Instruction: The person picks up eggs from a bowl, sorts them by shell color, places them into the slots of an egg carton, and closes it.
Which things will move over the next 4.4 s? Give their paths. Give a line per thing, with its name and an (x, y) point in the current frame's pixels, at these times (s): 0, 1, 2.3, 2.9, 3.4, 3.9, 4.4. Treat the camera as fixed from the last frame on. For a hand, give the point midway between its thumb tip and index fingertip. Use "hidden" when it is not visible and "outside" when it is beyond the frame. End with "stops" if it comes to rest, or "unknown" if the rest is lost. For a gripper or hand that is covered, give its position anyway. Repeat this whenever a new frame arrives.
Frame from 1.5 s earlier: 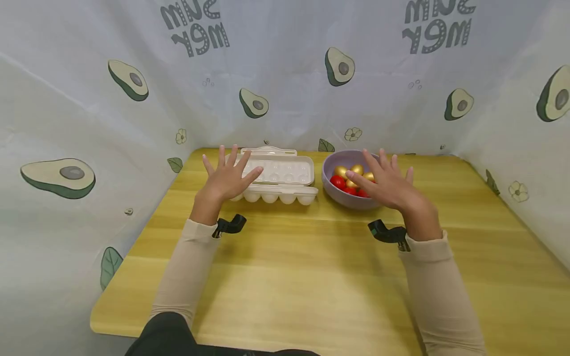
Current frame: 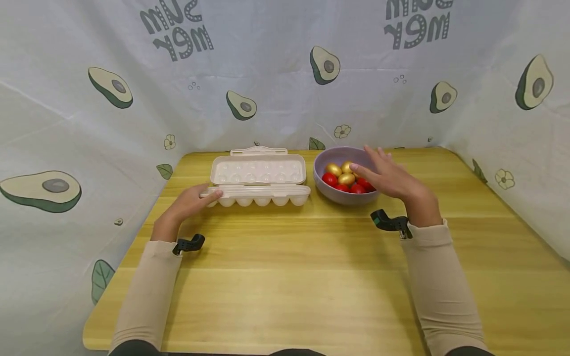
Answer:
red egg: (343, 188) (343, 188) (343, 188) (343, 188) (334, 185) (334, 182) (332, 178)
right hand: (370, 156) (355, 174) (350, 189) (348, 189) (347, 189) (347, 185) (345, 178)

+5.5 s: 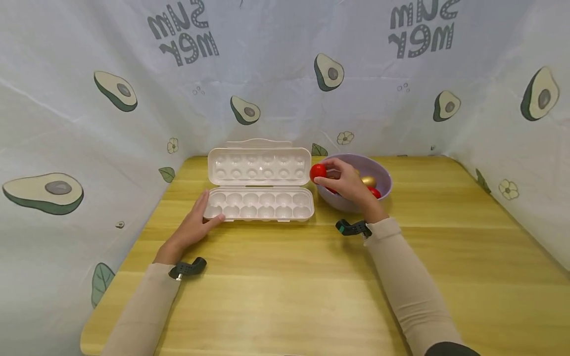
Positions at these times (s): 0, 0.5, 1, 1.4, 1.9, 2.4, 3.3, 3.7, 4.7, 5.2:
red egg: (318, 173) (310, 178) (305, 187) (304, 192) (303, 194) (303, 195) stops
right hand: (330, 173) (321, 178) (315, 188) (314, 194) (314, 196) (314, 196) (315, 197) (320, 186) (344, 180) (342, 183)

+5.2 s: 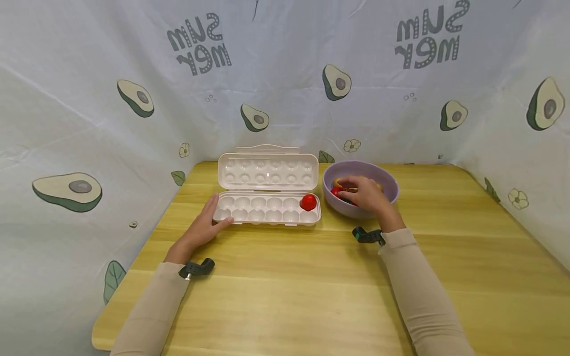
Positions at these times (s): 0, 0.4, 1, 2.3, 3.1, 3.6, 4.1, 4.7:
red egg: (337, 192) (337, 192) (337, 192) (339, 194) (339, 193) (339, 189) (334, 180) (319, 181)
right hand: (349, 189) (348, 192) (349, 196) (349, 198) (346, 195) (348, 187) (343, 176) (330, 175)

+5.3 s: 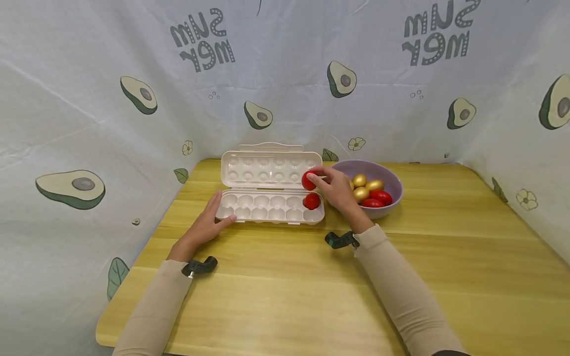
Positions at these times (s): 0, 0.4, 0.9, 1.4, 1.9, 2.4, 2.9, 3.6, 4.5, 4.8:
red egg: (309, 180) (302, 184) (298, 190) (296, 196) (294, 200) stops
right hand: (319, 174) (311, 179) (307, 185) (304, 191) (304, 195) (304, 198) (305, 197) (313, 186) (337, 175) (348, 177)

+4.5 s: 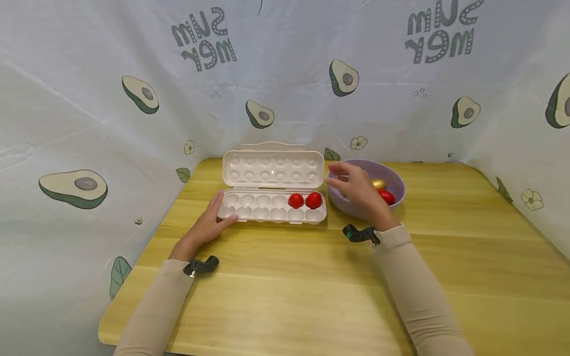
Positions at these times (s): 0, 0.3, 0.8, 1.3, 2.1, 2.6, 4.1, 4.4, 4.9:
red egg: (374, 203) (374, 203) (374, 203) (374, 203) (368, 200) (368, 200) (368, 197) (369, 194) (369, 186)
right hand: (339, 174) (350, 177) (364, 186) (375, 195) (376, 203) (376, 206) (378, 196) (379, 193) (377, 184)

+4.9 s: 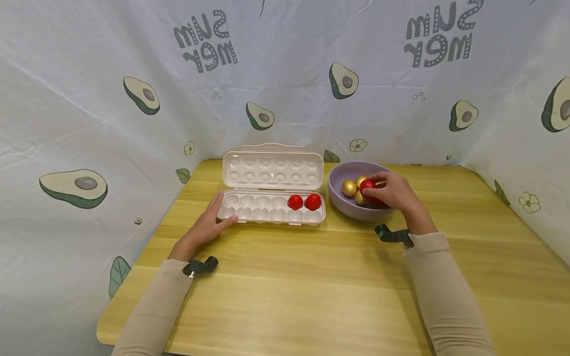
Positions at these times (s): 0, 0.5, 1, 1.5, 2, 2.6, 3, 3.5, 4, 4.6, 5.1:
red egg: (368, 188) (362, 180) (353, 175) (342, 176) (332, 178) (316, 176) (300, 180) (291, 185) (284, 191) (282, 197) (282, 198)
right hand: (377, 185) (372, 176) (364, 173) (352, 173) (344, 173) (327, 172) (311, 176) (300, 181) (293, 189) (291, 196) (291, 197)

